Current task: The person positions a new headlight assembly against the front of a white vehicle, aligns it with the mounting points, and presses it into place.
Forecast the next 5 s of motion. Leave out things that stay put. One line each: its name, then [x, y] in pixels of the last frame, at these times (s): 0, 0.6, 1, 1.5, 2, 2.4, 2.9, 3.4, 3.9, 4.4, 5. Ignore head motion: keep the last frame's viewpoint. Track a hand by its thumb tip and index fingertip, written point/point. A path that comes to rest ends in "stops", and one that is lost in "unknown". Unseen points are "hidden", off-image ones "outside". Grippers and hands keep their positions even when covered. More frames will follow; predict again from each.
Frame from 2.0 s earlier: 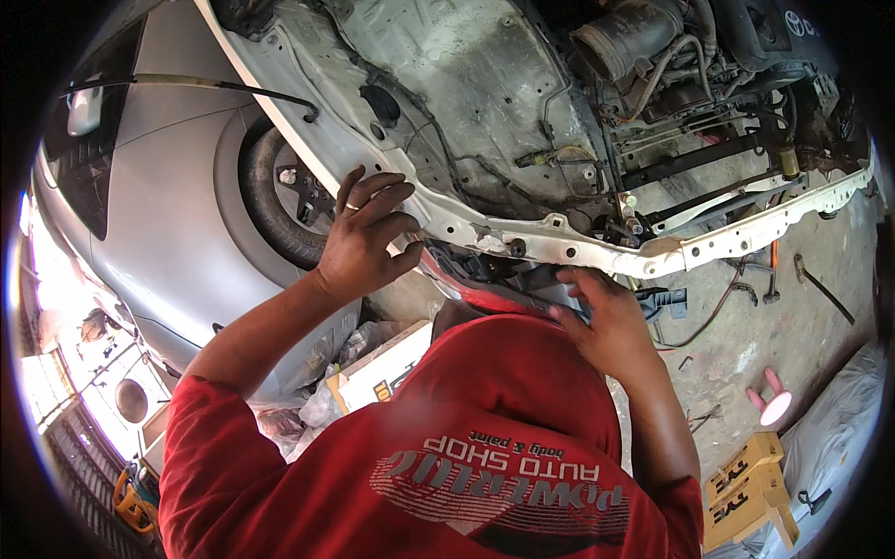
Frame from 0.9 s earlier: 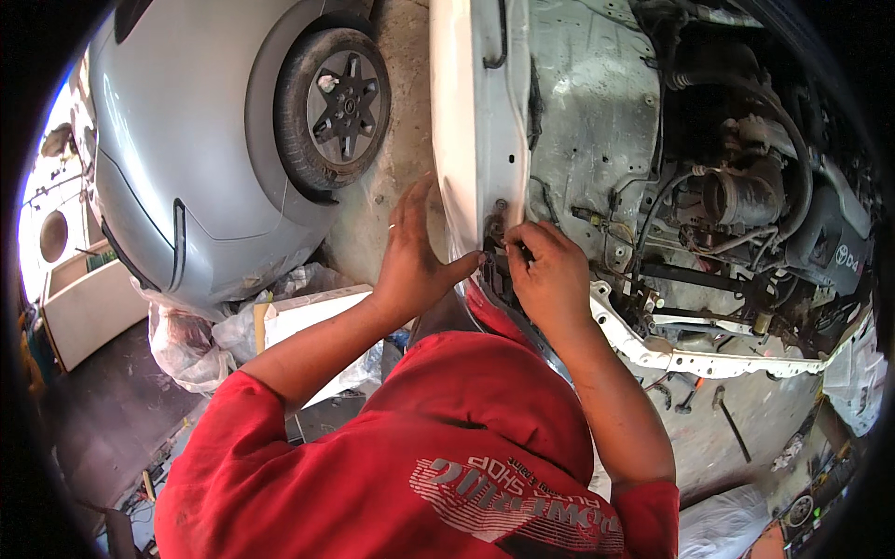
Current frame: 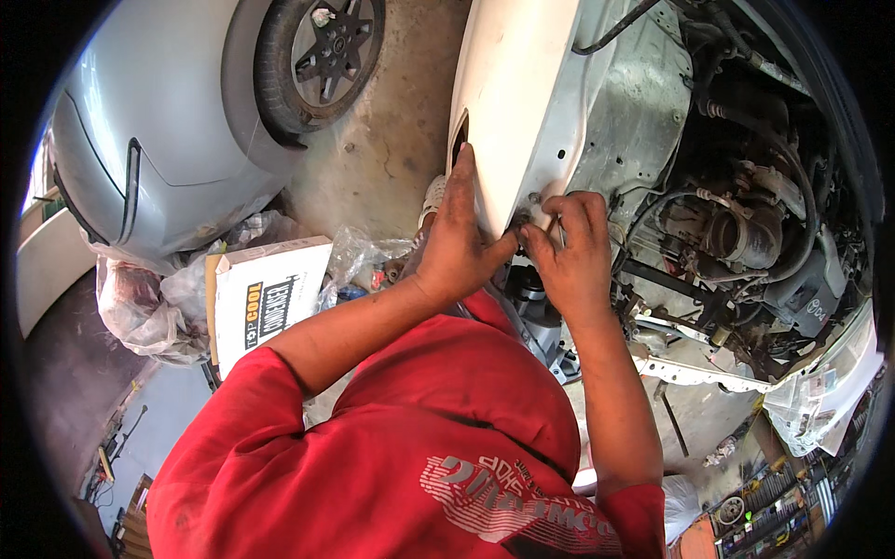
left hand: [507, 231]/[459, 146] [516, 236]/[457, 145] [512, 231]/[459, 143] [523, 252]/[466, 143] [532, 250]/[460, 138] [511, 230]/[456, 139] [494, 232]/[453, 138] [516, 240]/[445, 137] [520, 250]/[448, 140] [406, 198]/[394, 189] [440, 207]/[462, 207]
right hand: [532, 230]/[550, 207] [531, 229]/[572, 193] [526, 225]/[571, 184] [520, 225]/[548, 199] [522, 223]/[547, 205] [522, 215]/[535, 192] [504, 215]/[525, 197] [503, 216]/[529, 211] [500, 226]/[530, 219] [579, 336]/[583, 324] [576, 373]/[574, 372]

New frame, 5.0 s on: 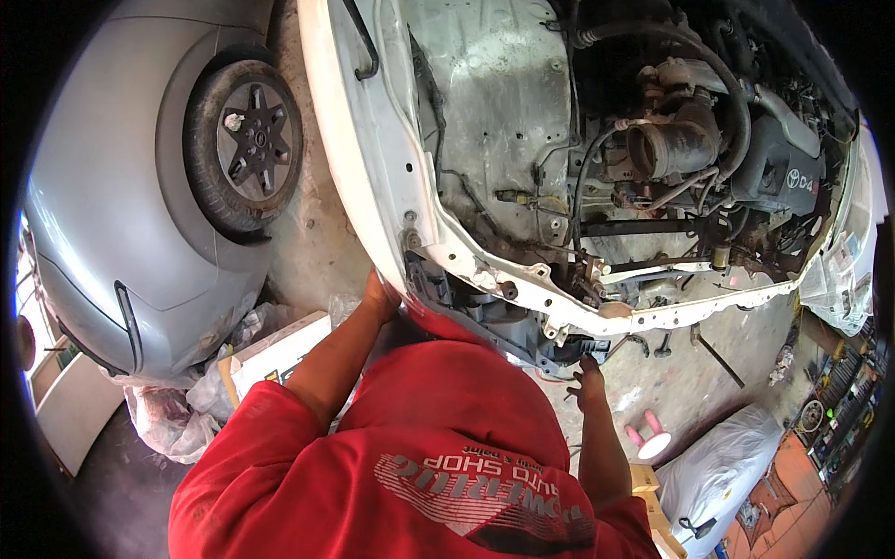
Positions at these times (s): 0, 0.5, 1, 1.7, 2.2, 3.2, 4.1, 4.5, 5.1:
clear headlight assembly: [473, 323] [463, 324] [463, 323] [458, 303] [475, 282] [496, 265] [518, 252] [537, 256] [537, 243]
left hand: [387, 251]/[409, 242] [383, 251]/[407, 247] [386, 264]/[413, 272] [376, 250]/[421, 252] [392, 251]/[435, 257] [397, 252]/[412, 253] [394, 258]/[413, 261] [413, 274]/[435, 271] [400, 270]/[414, 259]
right hand: [584, 355]/[584, 354] [558, 335]/[564, 333] [563, 347]/[561, 339] [561, 334]/[556, 333] [577, 339]/[572, 335] [600, 336]/[592, 331] [570, 320]/[569, 311] [553, 320]/[555, 310] [554, 312]/[555, 304]

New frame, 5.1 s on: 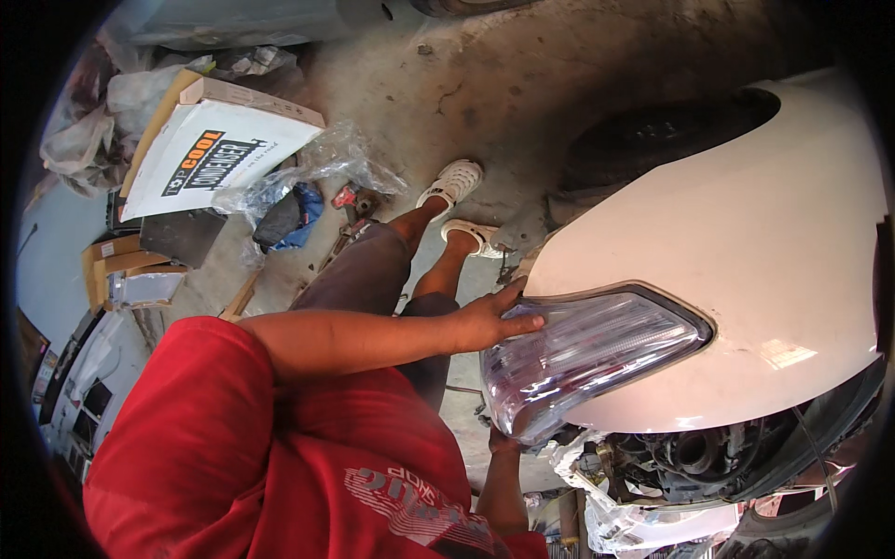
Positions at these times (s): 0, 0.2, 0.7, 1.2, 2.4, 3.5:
clear headlight assembly: [576, 358] [585, 357] [581, 340] [571, 331] [556, 413] [547, 418]
left hand: [544, 325]/[525, 281] [555, 360]/[532, 291] [559, 397]/[550, 291] [581, 393]/[576, 285] [648, 328]/[656, 264] [651, 347]/[664, 273]
right hand: [531, 407]/[529, 393] [533, 407]/[531, 393] [538, 402]/[535, 389] [536, 402]/[532, 389] [534, 461]/[541, 457] [644, 395]/[663, 375]

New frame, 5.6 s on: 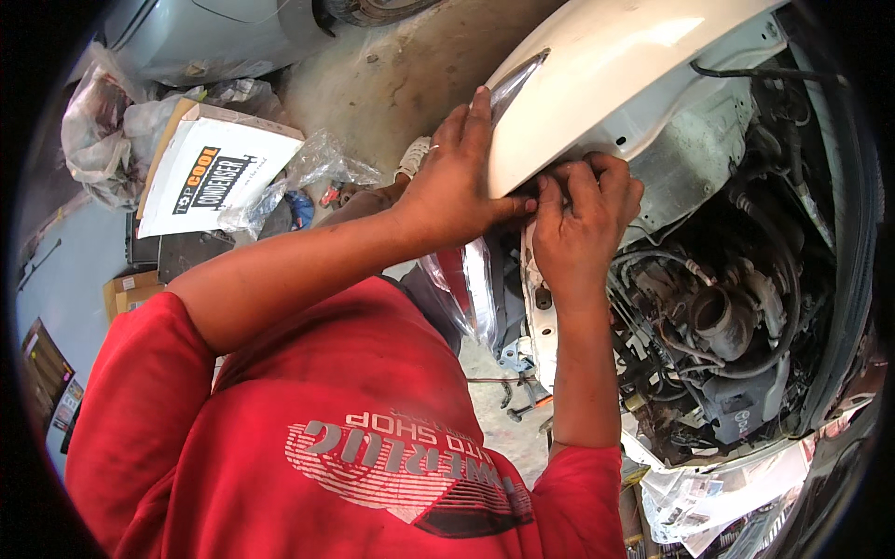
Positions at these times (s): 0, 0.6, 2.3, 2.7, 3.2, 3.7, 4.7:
clear headlight assembly: [464, 266] [450, 272] [495, 201] stops
left hand: [524, 207]/[476, 88] [537, 206]/[489, 93] [462, 190]/[463, 175] [416, 96]/[409, 97] [457, 50]/[442, 52] [536, 50]/[517, 30] [503, 75]/[496, 51]
right hand: [546, 185]/[555, 181] [561, 182]/[627, 168] [622, 248]/[623, 240] [621, 257]/[618, 239] [576, 280]/[602, 265] [569, 286]/[588, 260] [581, 229]/[596, 220]

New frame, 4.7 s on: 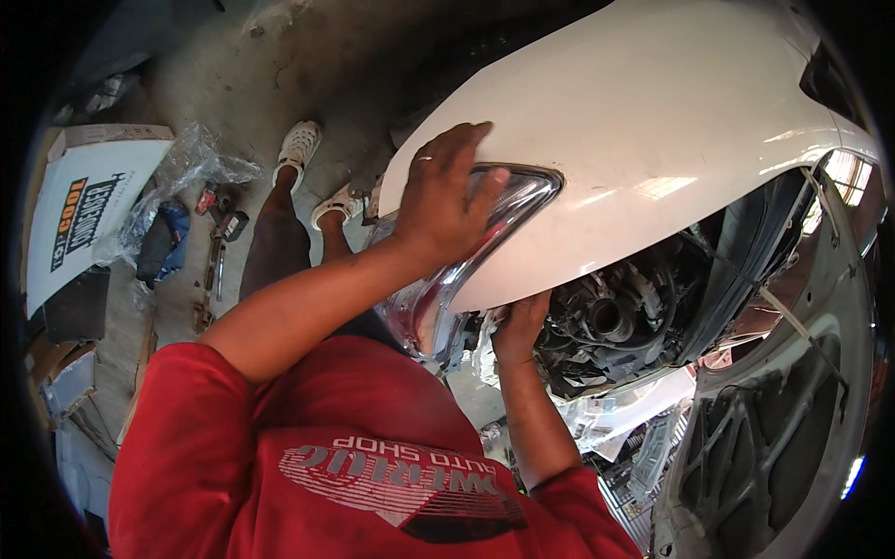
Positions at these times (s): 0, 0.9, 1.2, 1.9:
clear headlight assembly: [436, 279] [450, 251] [455, 256] [488, 271]
left hand: [498, 173]/[485, 126] [374, 241]/[377, 228] [384, 243]/[379, 231] [394, 190]/[415, 204]
right hand: [523, 283]/[527, 264] [545, 274]/[548, 252] [553, 274]/[544, 257] [582, 297]/[565, 270]

